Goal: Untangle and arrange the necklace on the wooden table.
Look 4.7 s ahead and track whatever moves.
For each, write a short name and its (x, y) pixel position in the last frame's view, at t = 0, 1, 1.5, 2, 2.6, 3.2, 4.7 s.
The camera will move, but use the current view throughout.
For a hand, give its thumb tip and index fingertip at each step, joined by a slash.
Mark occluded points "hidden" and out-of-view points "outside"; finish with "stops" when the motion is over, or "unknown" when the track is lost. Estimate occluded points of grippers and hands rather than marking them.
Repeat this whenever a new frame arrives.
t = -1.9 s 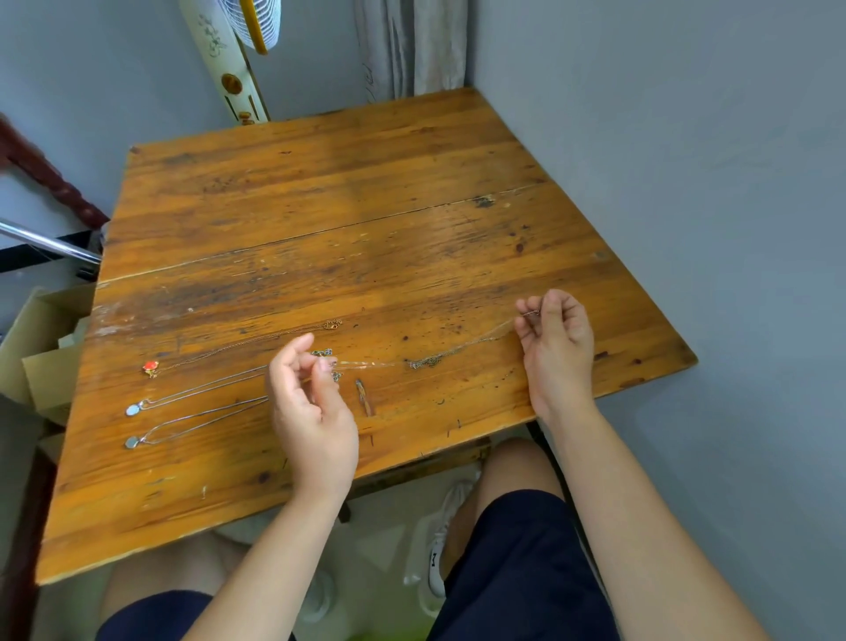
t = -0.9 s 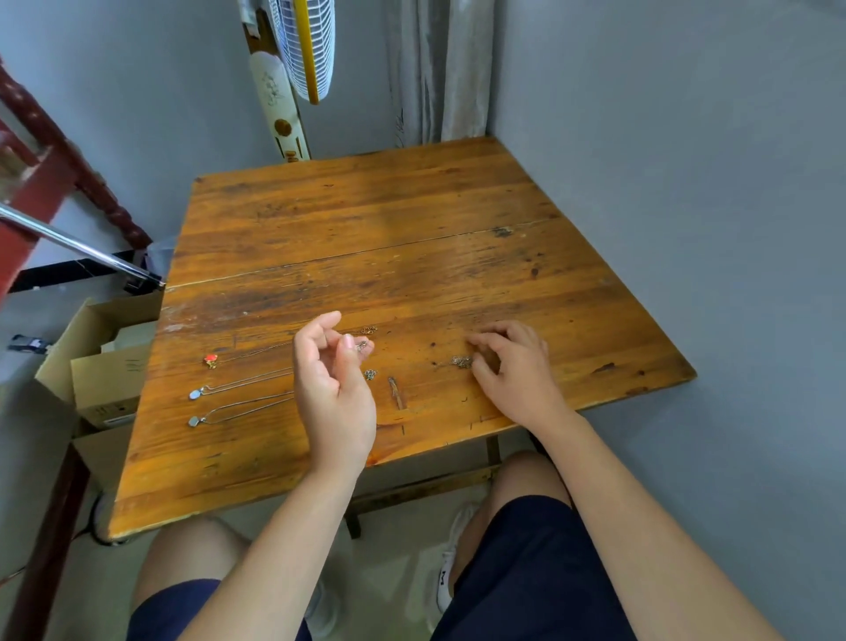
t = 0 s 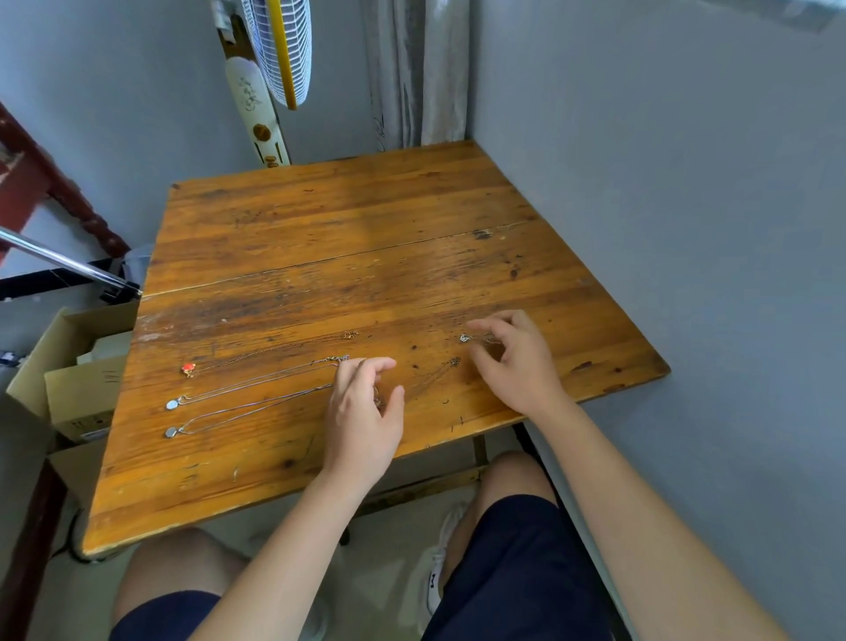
thin necklace with white flower pendant: (426, 379) (415, 388) (360, 370) (321, 381) (284, 415) (277, 435) (281, 434)
left hand: (398, 389)/(391, 364) (385, 397)/(379, 392) (295, 351)/(301, 345) (294, 353)/(306, 349) (227, 415)/(232, 412) (221, 437)/(213, 429) (449, 335)/(452, 337)
right hand: (470, 345)/(465, 324) (448, 361)/(452, 355) (461, 358)/(461, 351) (372, 391)/(371, 382) (381, 362)/(407, 389) (386, 381)/(387, 373) (496, 325)/(498, 330)

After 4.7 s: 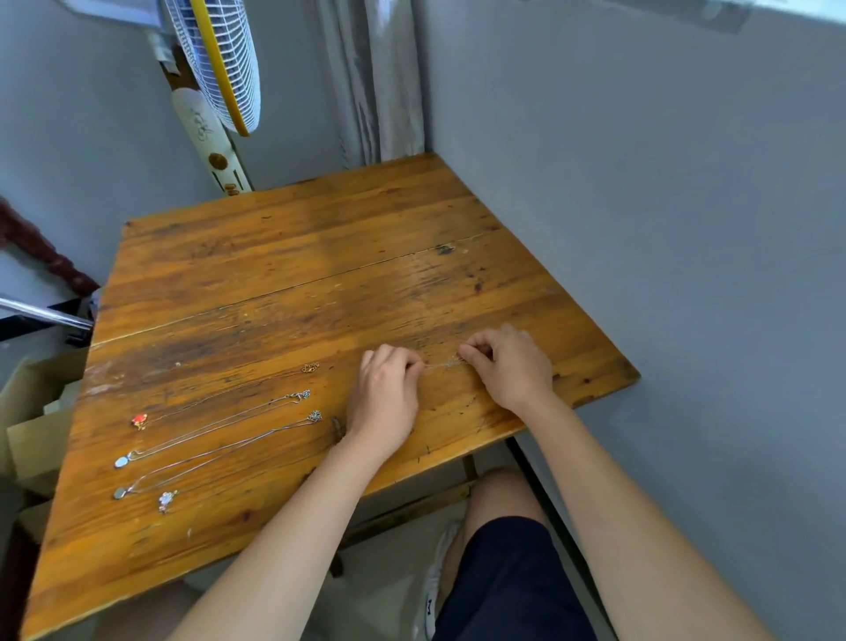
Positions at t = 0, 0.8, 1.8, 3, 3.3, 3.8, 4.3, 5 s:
thin necklace with white flower pendant: (238, 469) (238, 469) (238, 469) (238, 469) (238, 469) (238, 469) (238, 469) (270, 448)
silver chain necklace with small charm: (443, 362) (323, 406) (218, 542) (219, 542) (223, 534) (289, 491) (291, 486) (233, 516)
left hand: (410, 361)/(414, 362) (284, 386)/(289, 375) (207, 471)/(209, 459) (215, 478)/(208, 467) (235, 466)/(239, 455) (311, 429)/(312, 416) (304, 421)/(309, 424) (241, 443)/(230, 410)
right hand: (460, 345)/(464, 349) (451, 371)/(457, 379) (337, 430)/(339, 406) (313, 439)/(311, 430) (317, 426)/(324, 420) (360, 422)/(358, 405) (345, 423)/(345, 403) (336, 379)/(331, 403)

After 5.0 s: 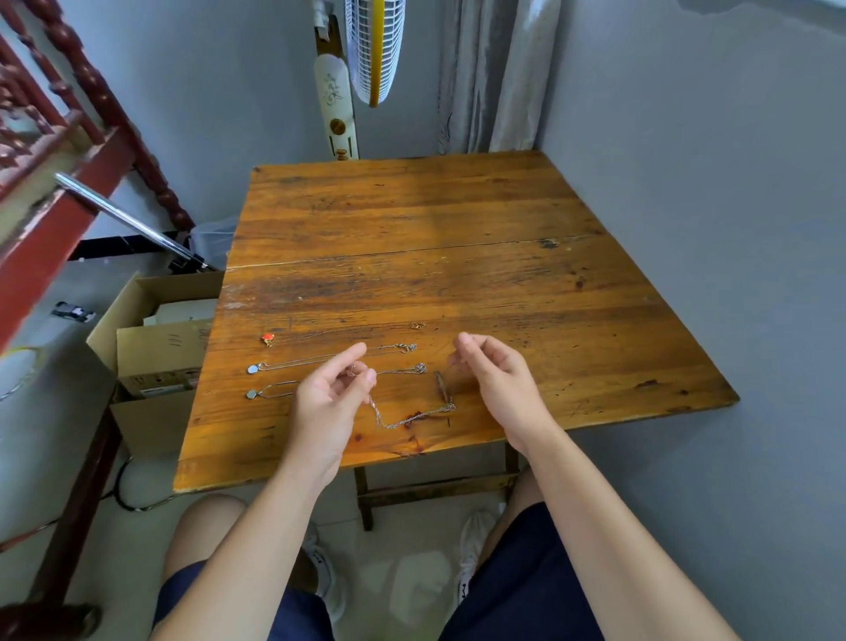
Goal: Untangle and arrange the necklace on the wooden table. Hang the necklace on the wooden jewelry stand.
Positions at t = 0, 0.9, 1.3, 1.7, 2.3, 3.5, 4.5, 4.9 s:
thin necklace with white flower pendant: (416, 377) (308, 298) outside hidden hidden hidden hidden hidden
silver chain necklace with small charm: (390, 423) (295, 347) outside hidden hidden hidden hidden hidden
left hand: (369, 373)/(361, 343) (273, 327)/(272, 322) outside unknown
right hand: (462, 334)/(448, 357) (369, 281)/(360, 293) outside unknown

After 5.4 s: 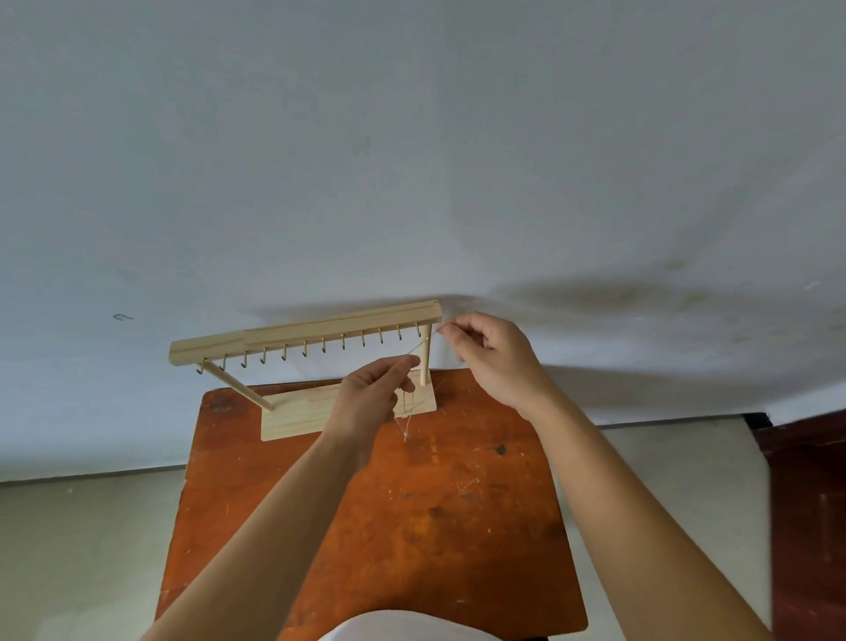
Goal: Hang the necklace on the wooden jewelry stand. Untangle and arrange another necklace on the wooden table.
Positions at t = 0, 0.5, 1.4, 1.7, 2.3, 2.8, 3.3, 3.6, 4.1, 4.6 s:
silver chain necklace with small charm: (406, 416) (389, 417) (390, 425) (382, 401) (377, 405) (395, 361) (396, 357) (394, 360) (377, 350) (377, 350)
left hand: (410, 358)/(423, 360) (396, 357)/(405, 358) (397, 373)/(395, 364) (382, 384)/(383, 375) (363, 376)/(367, 368) (379, 330)/(381, 326) (381, 322)/(382, 318) (378, 328)/(384, 325) (326, 336)/(320, 309) outside
right hand: (450, 326)/(438, 327) (429, 326)/(424, 323) (430, 336)/(425, 330) (444, 343)/(438, 340) (407, 393)/(392, 401) (418, 391)/(401, 398) (413, 393)/(398, 398) (408, 388)/(395, 395) (418, 398)/(421, 379) (264, 612)/(269, 565)

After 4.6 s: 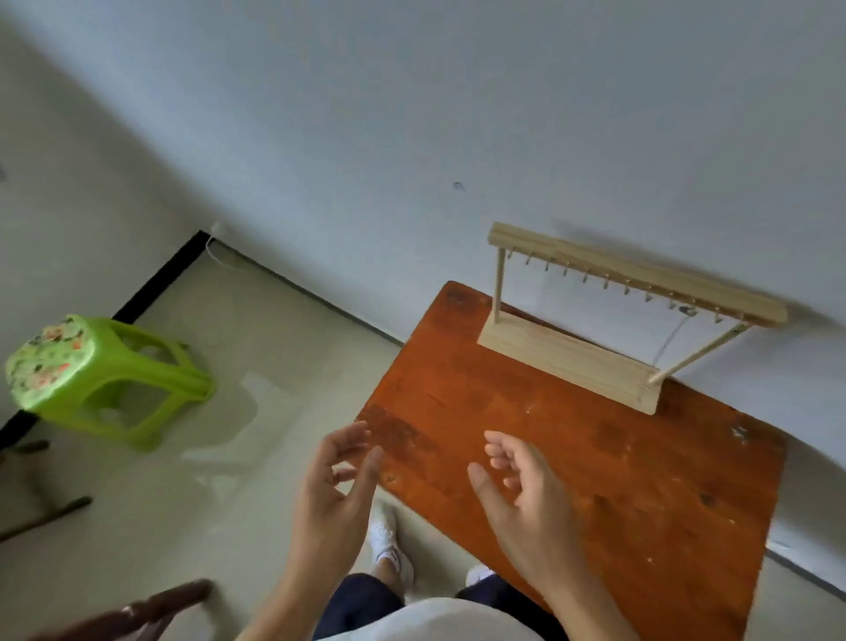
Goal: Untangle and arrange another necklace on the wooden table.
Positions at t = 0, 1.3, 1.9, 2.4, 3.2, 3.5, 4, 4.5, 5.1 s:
left hand: (389, 450)/(382, 431) outside outside outside outside outside outside outside outside
right hand: (481, 464)/(491, 434) outside outside outside outside outside outside outside outside

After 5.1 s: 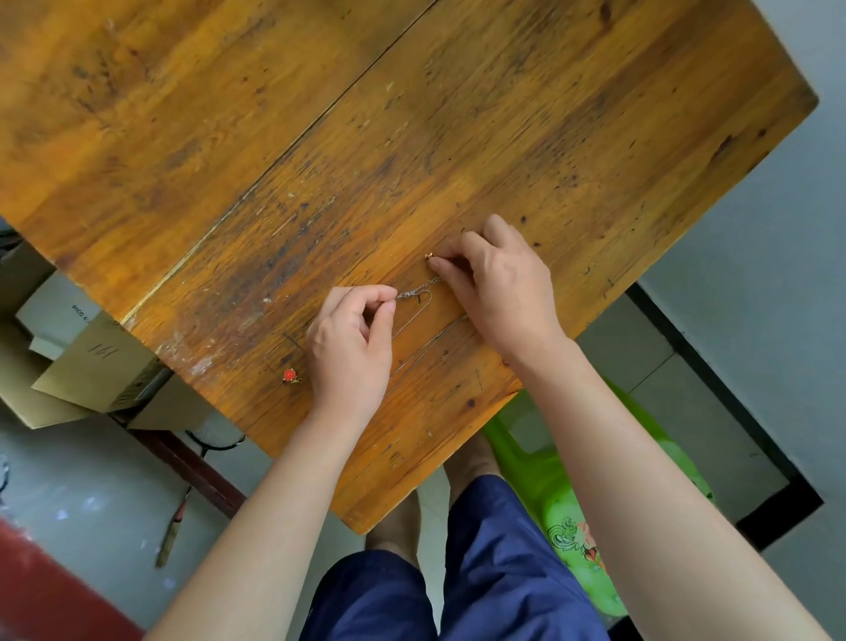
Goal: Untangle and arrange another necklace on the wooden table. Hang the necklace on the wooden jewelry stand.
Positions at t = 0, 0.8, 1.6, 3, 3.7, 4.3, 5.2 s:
gold necklace with red pendant: (394, 278) (420, 272) (493, 244) (422, 239) (420, 235) (423, 235) hidden
silver necklace with light blue pendant: (407, 304) (410, 311) hidden (397, 324) (381, 329) (378, 332) hidden
left hand: (385, 300)/(394, 292) (388, 290)/(394, 277) (485, 240)/(485, 238) (413, 229)/(417, 235) (400, 219)/(407, 226) (395, 234)/(397, 234) unknown
right hand: (437, 259)/(449, 257) (488, 239)/(481, 259) (513, 225)/(517, 264) (436, 240)/(433, 231) (442, 247)/(446, 210) (452, 232)/(450, 258) unknown

